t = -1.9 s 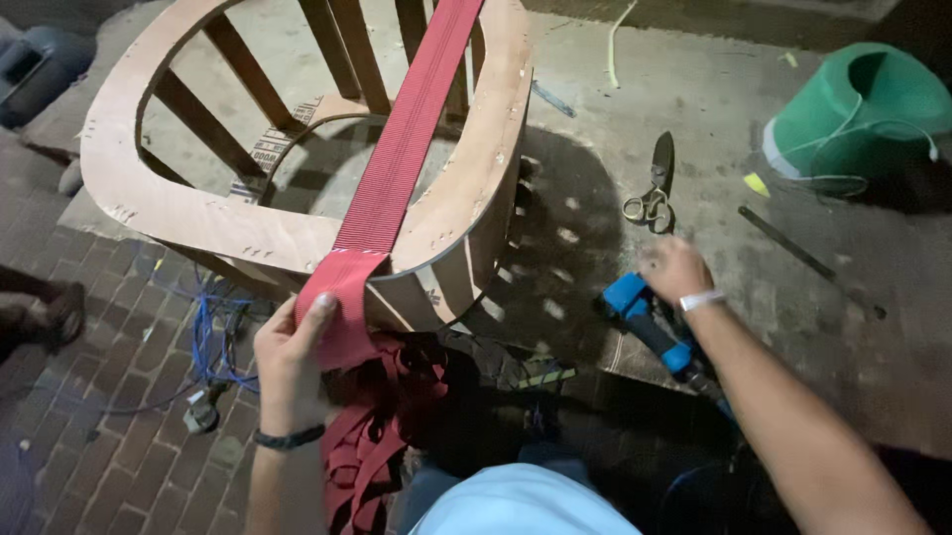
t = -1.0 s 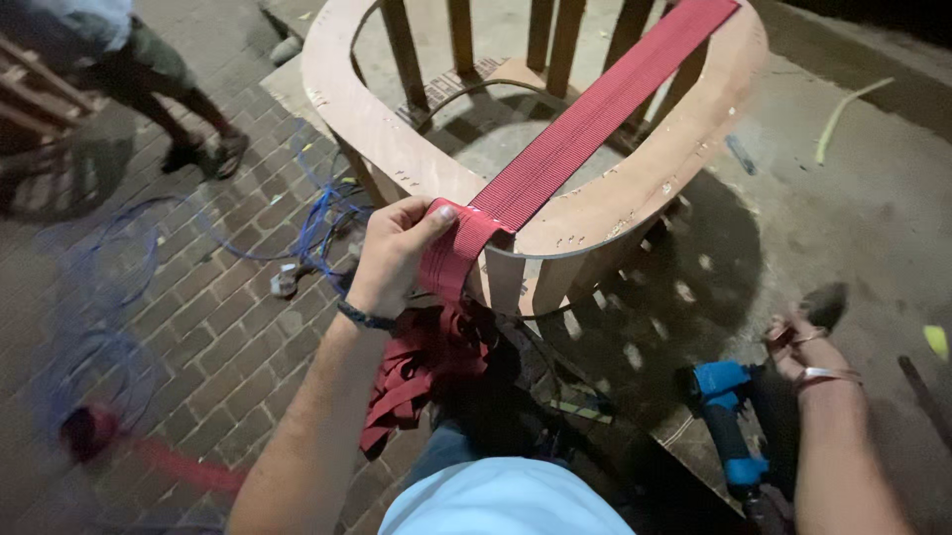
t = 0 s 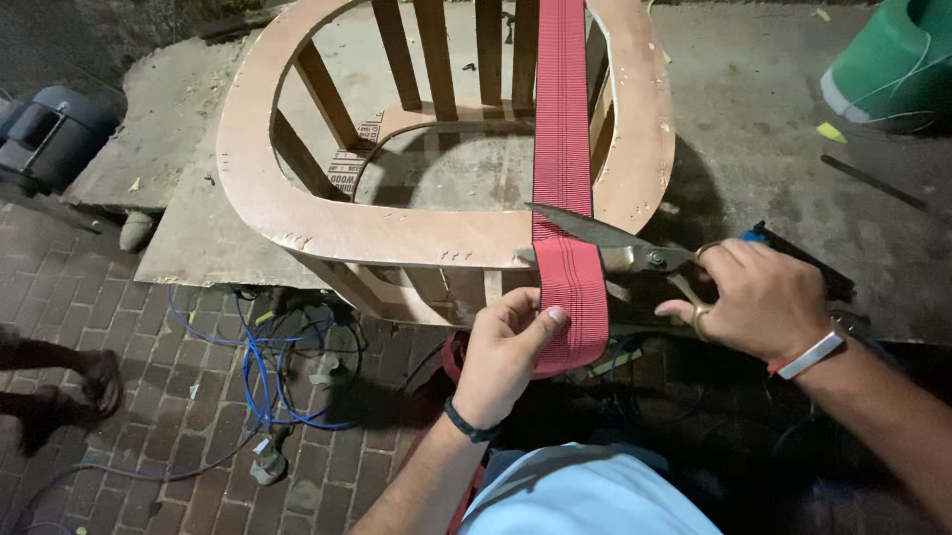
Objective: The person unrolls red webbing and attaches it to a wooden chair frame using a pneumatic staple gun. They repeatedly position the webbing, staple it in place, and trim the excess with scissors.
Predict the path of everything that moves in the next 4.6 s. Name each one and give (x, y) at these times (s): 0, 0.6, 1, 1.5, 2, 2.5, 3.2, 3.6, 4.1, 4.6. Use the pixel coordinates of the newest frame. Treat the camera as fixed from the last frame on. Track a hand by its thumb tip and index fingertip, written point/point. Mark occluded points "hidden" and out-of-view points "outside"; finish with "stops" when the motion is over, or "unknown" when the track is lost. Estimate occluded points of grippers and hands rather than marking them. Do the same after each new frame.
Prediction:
large metal scissors with brass handles: (649, 257) (623, 262) (679, 220) (718, 201) (694, 163) stops
blue pneumatic staple gun: (796, 265) (796, 265) (796, 265) (796, 265) (796, 265) (796, 265) (796, 265) (787, 264) (778, 264) (803, 226)
long red webbing: (570, 305) (566, 308) (484, 312) (457, 120) (452, 73) (501, 125) (508, 153) (506, 163) (493, 160) (503, 158)
left hand: (560, 310)/(567, 301) (556, 317)/(560, 312) (462, 307)/(472, 309) (412, 119)/(417, 117) outside outside (497, 30)/(497, 16) (495, 24)/(493, 18) outside outside
right hand: (663, 309)/(710, 277) (644, 300)/(681, 279) (668, 268)/(705, 265) (685, 213)/(693, 227) (688, 110)/(689, 107) outside (513, 23)/(510, 9) (684, 59)/(688, 59) (740, 307)/(786, 274) (764, 251)/(790, 256)

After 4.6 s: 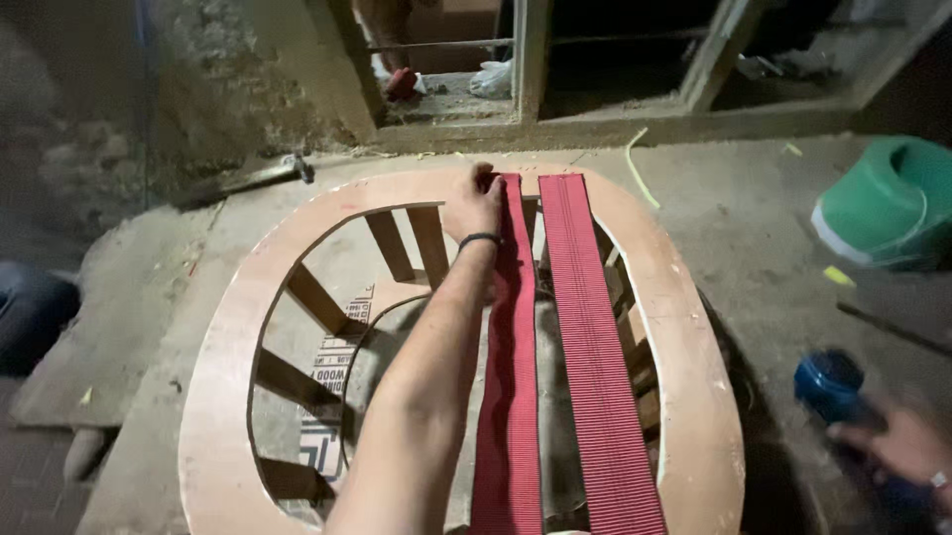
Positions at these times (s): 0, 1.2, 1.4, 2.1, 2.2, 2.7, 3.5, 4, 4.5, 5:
blue pneumatic staple gun: (855, 416) (562, 169) (564, 164) (530, 161) (526, 161) (528, 167) (626, 275) stops
long red webbing: (510, 342) (530, 335) (529, 333) (524, 328) (524, 330) (528, 335) (508, 389) (520, 399) (526, 454) (531, 491)
left hand: (499, 175)/(485, 166) (506, 174)/(500, 169) (509, 185)/(496, 169) (515, 210)/(488, 203) (513, 210)/(487, 206) (518, 214)/(523, 231) (517, 344)/(544, 339) (527, 325)/(552, 339) (546, 464)/(564, 488) (544, 523)/outside
right hand: (808, 427)/(836, 426) (551, 177)/(560, 181) (549, 177)/(557, 181) (515, 171)/(528, 179) (515, 175)/(525, 180) (507, 179)/(523, 186) outside/(574, 448) outside/(571, 426) (565, 502)/(569, 417) (575, 518)/(564, 428)

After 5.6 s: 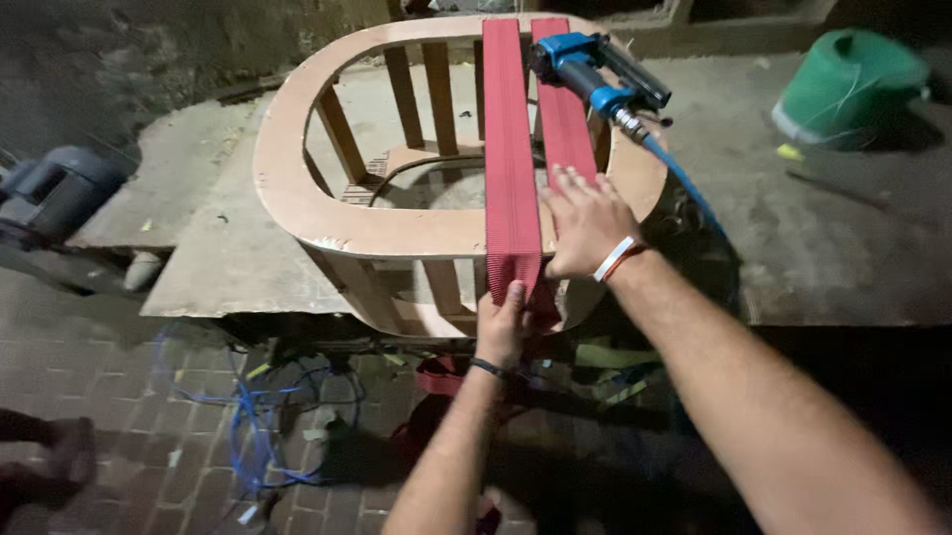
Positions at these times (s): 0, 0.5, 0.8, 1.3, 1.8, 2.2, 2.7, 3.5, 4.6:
large metal scissors with brass handles: hidden hidden hidden hidden hidden hidden hidden (690, 185) (774, 233)
blue pneumatic staple gun: (595, 77) (594, 66) (577, 74) (623, 237) (603, 230) (565, 222) (760, 195) (778, 240) (778, 240)
long red webbing: (513, 245) (519, 250) (526, 255) (537, 262) (547, 263) (539, 269) (512, 262) (477, 290) (509, 260)
left hand: (517, 276)/(528, 295) (524, 284)/(534, 301) (532, 287)/(544, 303) (546, 286)/(559, 300) (557, 280)/(570, 294) (552, 276)/(568, 284) (519, 269)/(530, 273) (492, 298)/(479, 294) (511, 259)/(514, 245)
right hand: (545, 266)/(543, 182) (540, 108)/(571, 47) (564, 109)/(609, 7) (597, 263)/(614, 270) (573, 259)/(578, 263) (539, 250)/(568, 260) (727, 203)/(739, 213) (671, 213)/(664, 205) (754, 300)/(795, 286)

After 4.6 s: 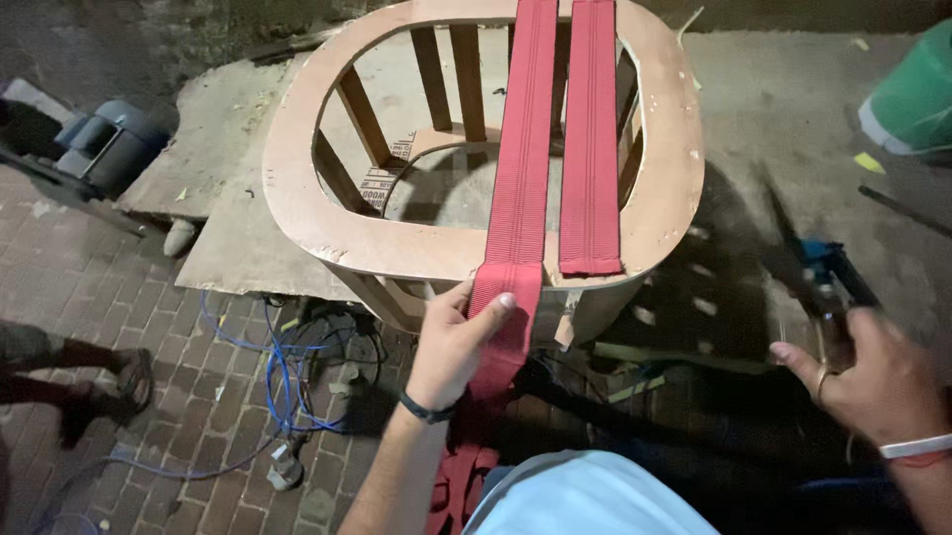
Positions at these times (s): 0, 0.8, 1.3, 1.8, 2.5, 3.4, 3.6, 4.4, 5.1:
large metal scissors with brass handles: (812, 290) (598, 290) (584, 282) (650, 110) stops
blue pneumatic staple gun: (836, 279) (836, 279) (836, 279) (836, 279) (825, 289) (586, 187) (590, 184) (586, 205) (586, 205)
long red webbing: (506, 297) (516, 317) (514, 317) (484, 335) (511, 324) (393, 227) (391, 225) (479, 113) (485, 158)
left hand: (507, 299)/(514, 279) (514, 319)/(526, 304) (513, 323)/(523, 308) (479, 328)/(494, 313) (507, 315)/(514, 317) (382, 203)/(390, 172) (382, 198)/(393, 176) outside (497, 16)/(492, 3)
right hand: (777, 351)/(828, 342) (633, 330)/(666, 312) (607, 332)/(649, 320) (667, 165)/(702, 148) (792, 306)/(814, 265) (589, 236)/(600, 175) (572, 225)/(593, 177) outside (499, 6)/(506, 2)

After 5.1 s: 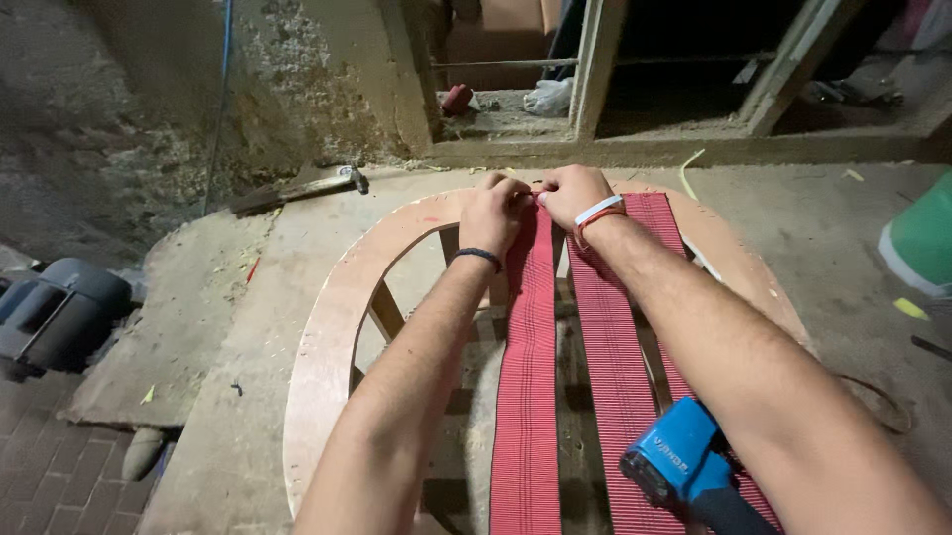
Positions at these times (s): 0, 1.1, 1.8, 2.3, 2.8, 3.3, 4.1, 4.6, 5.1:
blue pneumatic staple gun: (699, 476) (748, 435) (582, 189) (572, 190) (556, 187) (543, 189) (558, 194) (701, 461) (732, 485)
long red webbing: (528, 349) (558, 367) (556, 363) (551, 359) (547, 358) (545, 363) (544, 360) (550, 388) (539, 405)
left hand: (529, 199)/(522, 186) (533, 192)/(521, 192) (529, 192)/(515, 189) (531, 208)/(517, 194) (538, 219)/(478, 174) (530, 222)/(474, 173) (536, 223)/(476, 171) (548, 325)/(506, 299) (553, 348)/(569, 364)
right hand: (533, 193)/(538, 186) (715, 472)/(749, 407) (567, 192)/(572, 199) (557, 192)/(562, 199) (541, 195)/(551, 202) (532, 195)/(542, 203) (532, 195)/(545, 206) (692, 504)/(685, 419) outside/(618, 487)

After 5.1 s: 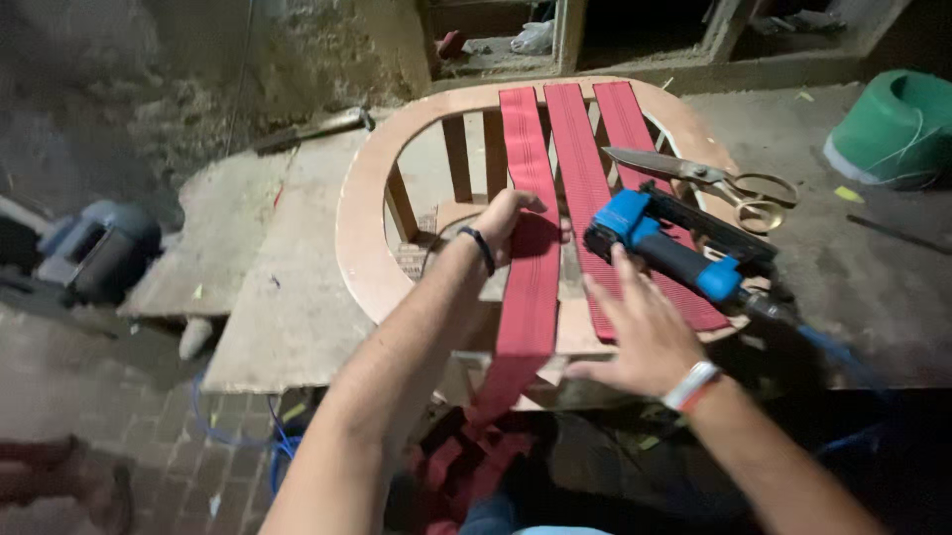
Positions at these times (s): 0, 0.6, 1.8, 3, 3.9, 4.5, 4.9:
large metal scissors with brass handles: (705, 177) (705, 177) (705, 177) (705, 177) (705, 177) (690, 171) (756, 326)
blue pneumatic staple gun: (669, 250) (669, 250) (656, 228) (618, 333) (652, 250) (665, 259) (665, 259)
long red webbing: (533, 253) (540, 261) (538, 309) (564, 340) (534, 353) (534, 366) (545, 372)
left hand: (542, 202)/(555, 218) (549, 228)/(557, 248) (548, 333)/(560, 338) (582, 350)/(583, 345) (541, 383)/(544, 381) (541, 375)/(541, 366) (541, 379)/(551, 368)
right hand: (568, 368)/(592, 273) (560, 322)/(574, 248) (625, 267)/(665, 210) (603, 365)/(616, 374) (662, 272)/(652, 238) (723, 214)/(741, 199) (774, 392)/(822, 355)

